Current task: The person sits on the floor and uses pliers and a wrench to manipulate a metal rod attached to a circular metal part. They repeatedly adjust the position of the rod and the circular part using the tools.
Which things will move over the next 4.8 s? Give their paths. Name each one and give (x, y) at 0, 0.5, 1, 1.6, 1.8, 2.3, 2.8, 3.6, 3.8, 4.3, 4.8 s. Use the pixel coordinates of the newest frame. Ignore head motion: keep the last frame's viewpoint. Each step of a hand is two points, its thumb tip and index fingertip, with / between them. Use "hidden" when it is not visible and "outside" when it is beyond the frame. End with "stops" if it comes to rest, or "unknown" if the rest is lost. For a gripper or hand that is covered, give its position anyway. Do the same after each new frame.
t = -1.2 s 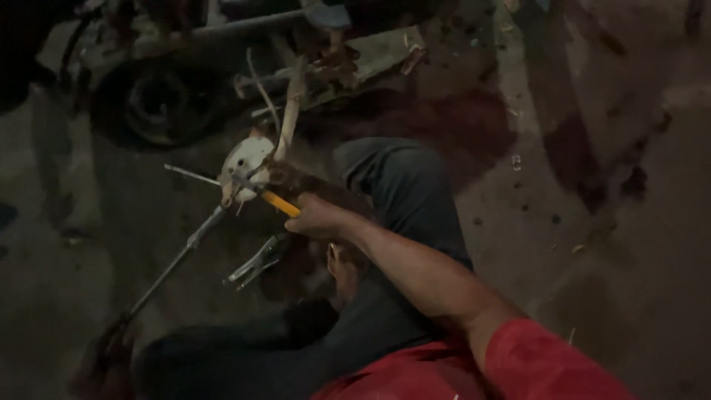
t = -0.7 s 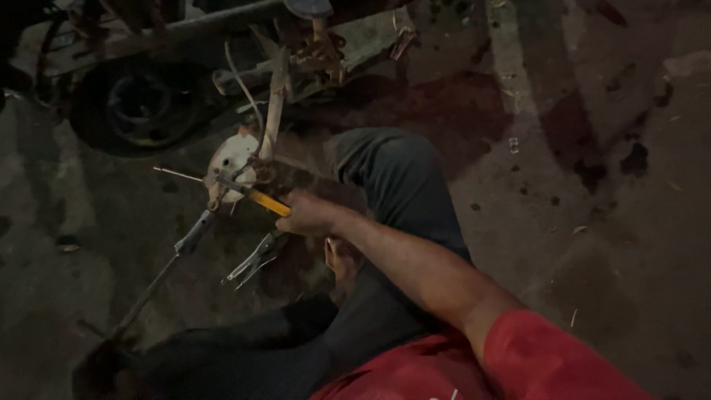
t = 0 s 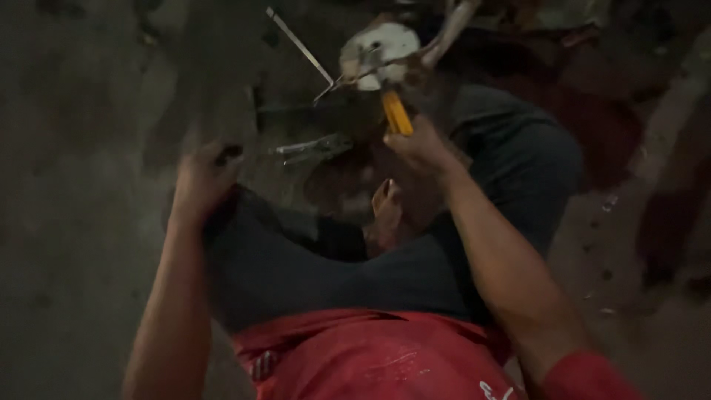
yellow-handled pliers: (391, 102) (395, 116) (400, 114) (401, 96) (400, 99) (397, 103) (396, 107) (396, 107) (393, 103) (385, 107) (380, 108)
large T-handle socket wrench: (295, 108) (295, 108) (303, 114) (217, 144) (249, 151) (275, 142) (277, 140) (276, 130) (270, 126) (269, 127) (258, 119)
left hand: (239, 160)/(233, 145) (268, 120)/(256, 116) (274, 110)/(270, 111) (168, 188)/(177, 192) (188, 186)/(191, 178) (211, 176)/(211, 172) (210, 173)/(211, 169) (203, 178)/(197, 166) (205, 185)/(194, 153) (189, 163)/(189, 146) (195, 162)/(185, 148)

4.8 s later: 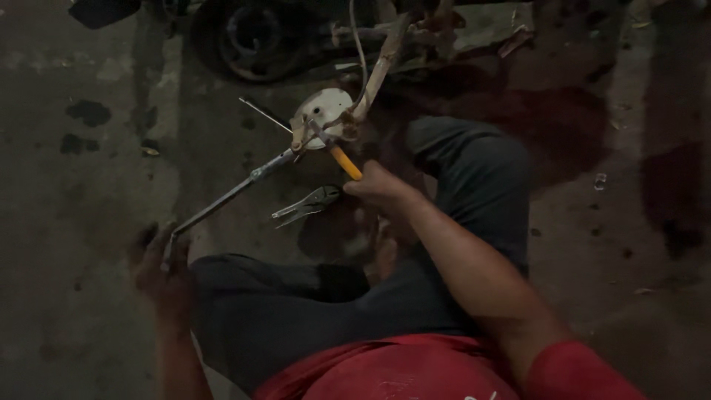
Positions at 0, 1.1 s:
yellow-handled pliers: (339, 156) (355, 145)
large T-handle socket wrench: (233, 191) (248, 188)
round metal brake plate: (322, 118) (336, 104)
left hand: (184, 241)/(173, 231) (178, 234)/(149, 235)

